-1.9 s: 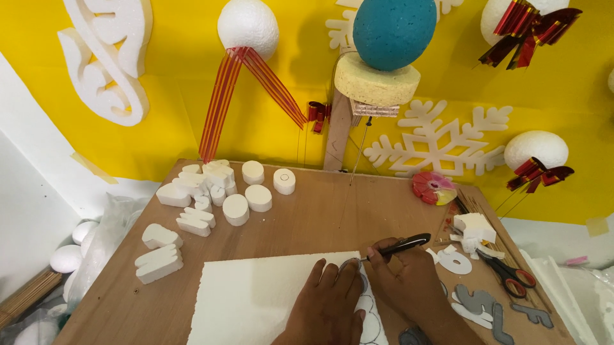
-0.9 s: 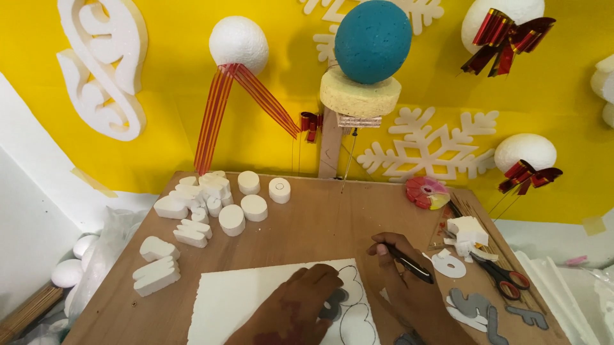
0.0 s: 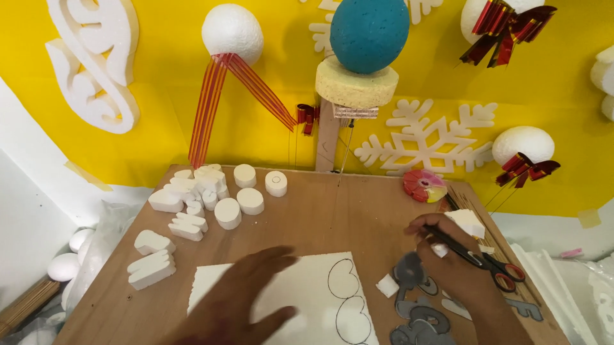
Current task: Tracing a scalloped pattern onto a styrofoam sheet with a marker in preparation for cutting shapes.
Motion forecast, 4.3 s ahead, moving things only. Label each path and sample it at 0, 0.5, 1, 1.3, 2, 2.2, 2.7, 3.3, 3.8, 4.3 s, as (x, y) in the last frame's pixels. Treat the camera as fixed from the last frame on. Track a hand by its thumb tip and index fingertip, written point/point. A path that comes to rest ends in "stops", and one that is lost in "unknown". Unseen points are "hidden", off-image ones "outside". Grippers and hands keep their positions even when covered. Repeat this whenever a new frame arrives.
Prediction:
black marker pen: (451, 244) (462, 248) (480, 261) (478, 252) (474, 237) (464, 241) (444, 238) (429, 245) (426, 245) (456, 238)
left hand: (294, 313)/(295, 260) (191, 325)/(200, 293) (180, 331)/(188, 288) (176, 333)/(188, 290) (175, 332)/(189, 280) (176, 329)/(187, 281) (176, 328)/(188, 279) (176, 331)/(189, 280) (181, 337)/(193, 287) (237, 332)/(245, 298)
right hand: (426, 241)/(412, 230) (437, 217)/(405, 222) (502, 278)/(441, 255) (455, 259)/(437, 266) (460, 239)/(465, 236) (448, 245)/(456, 237) (444, 246)/(445, 236) (438, 254)/(437, 251) (417, 249)/(430, 242) (457, 252)/(458, 246)

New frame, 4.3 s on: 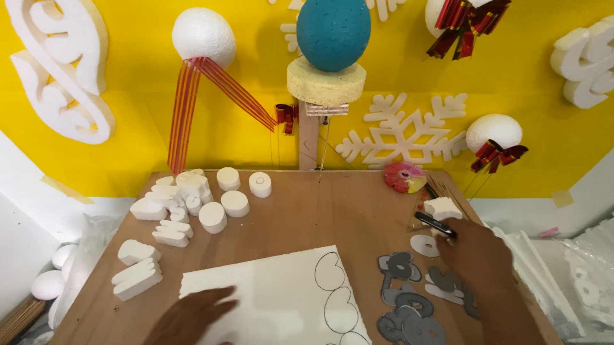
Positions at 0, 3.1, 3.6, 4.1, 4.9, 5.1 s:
black marker pen: (436, 225) (444, 225) (466, 218) (407, 234) (413, 223) (428, 239)
right hand: (438, 239)/(439, 234) (438, 236)/(445, 228) (459, 222)/(468, 236) (406, 238)/(402, 233) (400, 229)/(408, 226) (404, 236)/(423, 248)

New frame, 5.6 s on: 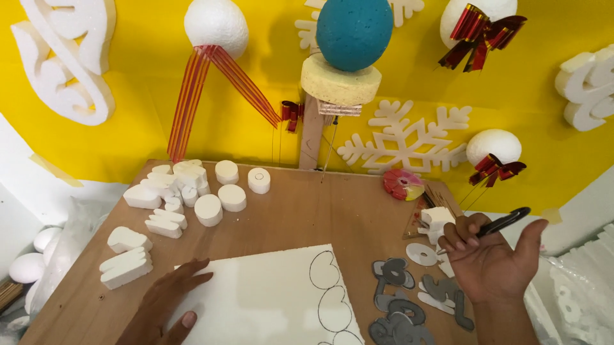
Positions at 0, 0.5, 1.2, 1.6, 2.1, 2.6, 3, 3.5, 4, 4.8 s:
white styrofoam sheet: (264, 305) (260, 307) (261, 303) (256, 299) (256, 299) (256, 300) (254, 301) (261, 302) (280, 306) (293, 297)
black marker pen: (499, 224) (417, 249) (436, 280) stops
pile of gray letter templates: (399, 316) (399, 316) (428, 288) (444, 305) (456, 307) (456, 308) (454, 296) stops
left hand: (193, 312)/(208, 276) (203, 327)/(210, 283) (196, 324)/(210, 292) (193, 323)/(207, 293) (192, 320)/(205, 294) (189, 324)/(205, 294) (190, 322)/(204, 295) (201, 327)/(212, 298) (202, 333)/(199, 280) (190, 334)/(202, 298)
right hand: (544, 219)/(475, 233) (408, 256)/(414, 259) (399, 338)/(388, 298) outside/(387, 332) (357, 315)/(358, 271) outside/(391, 310) outside/(421, 344) (358, 339)/(360, 297) (344, 310)/(340, 283) (350, 289)/(352, 258)

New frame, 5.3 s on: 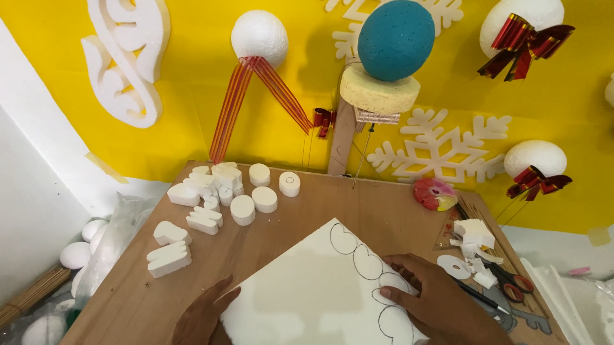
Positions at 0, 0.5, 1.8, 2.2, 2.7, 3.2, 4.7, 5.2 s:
left hand: (232, 320)/(236, 287) (242, 337)/(237, 290) outside/(240, 292) (246, 344)/(241, 292) (235, 292)/(227, 273) (248, 344)/(239, 291) outside/(239, 290) (243, 338)/(238, 289)

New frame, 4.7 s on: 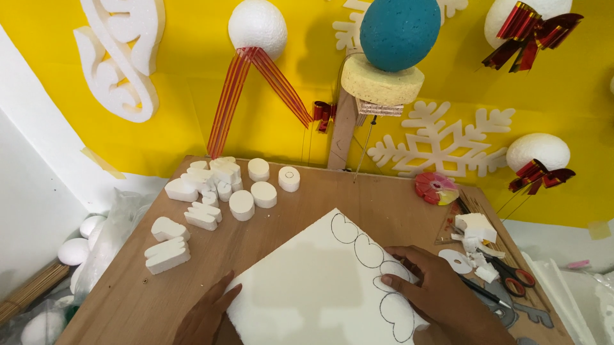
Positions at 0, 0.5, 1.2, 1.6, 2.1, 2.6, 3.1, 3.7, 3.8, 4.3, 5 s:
left hand: (247, 341)/(239, 285) (243, 333)/(238, 285) (234, 285)/(224, 264) (231, 292)/(226, 266) (235, 284)/(224, 264) (232, 315)/(240, 283) (251, 336)/(242, 286) outside/(242, 285) (255, 338)/(242, 285) (258, 341)/(242, 284) (254, 337)/(241, 283)

